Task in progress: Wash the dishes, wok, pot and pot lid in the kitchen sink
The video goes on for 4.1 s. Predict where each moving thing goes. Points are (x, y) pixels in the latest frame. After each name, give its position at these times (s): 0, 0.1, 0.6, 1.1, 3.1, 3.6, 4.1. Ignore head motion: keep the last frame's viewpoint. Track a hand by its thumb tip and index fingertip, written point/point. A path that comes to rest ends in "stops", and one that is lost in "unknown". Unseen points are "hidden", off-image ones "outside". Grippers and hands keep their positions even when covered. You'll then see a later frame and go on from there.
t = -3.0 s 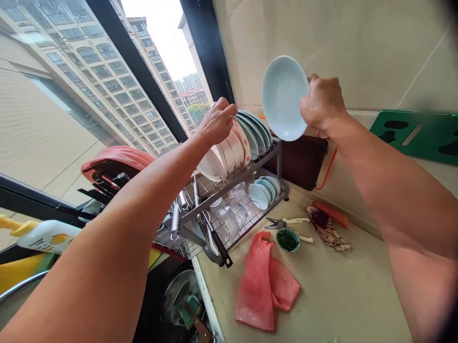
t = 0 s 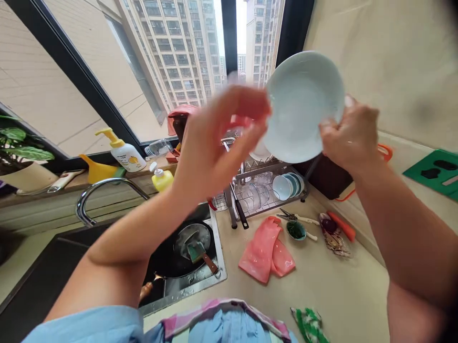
pale blue ceramic bowl: (303, 107) (275, 114) (247, 135) hidden hidden (254, 145) (254, 145)
left hand: (250, 145)/(253, 131) (231, 192)/(235, 178) (159, 240)/(167, 238) (163, 238)/(171, 237) outside unknown
right hand: (323, 122)/(321, 107) (300, 122)/(296, 106) (262, 131)/(261, 125) unknown

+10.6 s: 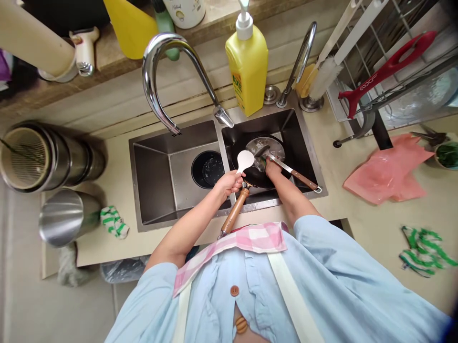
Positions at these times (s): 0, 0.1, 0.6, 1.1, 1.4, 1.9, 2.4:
yellow and green sponge: hidden hidden (246, 165) (264, 164) (258, 166) (252, 153) (257, 150)
left hand: (243, 173)/(244, 175) (242, 174)/(244, 175) (246, 176)/(244, 179) (234, 175)/(232, 183) (232, 172)/(229, 177) (240, 173)/(238, 181) (231, 177)/(228, 186)
right hand: (266, 164)/(267, 161) (266, 163)/(267, 162) (246, 170)/(248, 168) (267, 165)/(266, 165) (257, 164)/(259, 167) (251, 153)/(252, 154) (253, 157)/(256, 157)

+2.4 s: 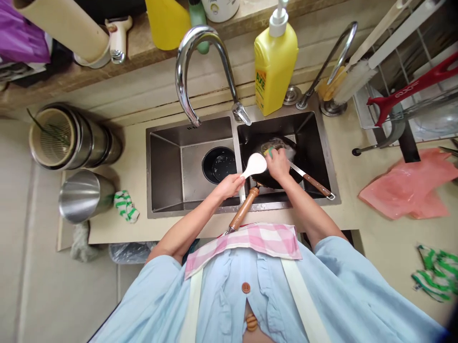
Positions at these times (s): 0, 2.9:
black rice cooker pot: (220, 166) (229, 172)
white rice paddle: (254, 166) (190, 179)
left hand: (244, 175)/(240, 183) (211, 177)/(211, 168)
right hand: (266, 157)/(268, 157) (220, 181)/(223, 179)

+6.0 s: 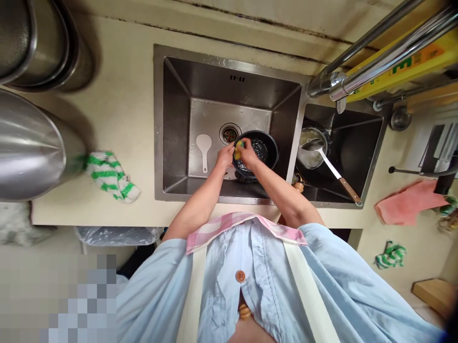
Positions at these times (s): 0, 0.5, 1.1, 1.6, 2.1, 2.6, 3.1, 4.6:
black rice cooker pot: (255, 155) (255, 156) (255, 157) (256, 157) (255, 158) (255, 156) (252, 149) (289, 162)
yellow and green sponge: hidden (244, 137) hidden hidden hidden (279, 136) (343, 187) (320, 179)
left hand: (234, 147)/(236, 141) (234, 151)/(236, 141) (235, 151)/(238, 141) (235, 151)/(238, 141) (235, 151)/(239, 141) (244, 154)/(243, 141) (250, 166)/(245, 169) (263, 203)/(261, 209)

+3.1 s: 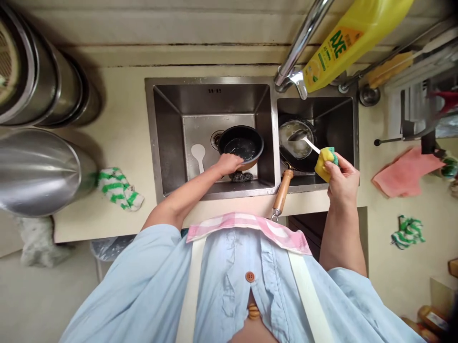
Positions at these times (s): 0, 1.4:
black rice cooker pot: (240, 149) (263, 145)
yellow and green sponge: (326, 163) (300, 159)
left hand: (241, 164)/(238, 167) (248, 186)/(250, 193)
right hand: (325, 163)/(327, 151) (287, 151)/(285, 150)

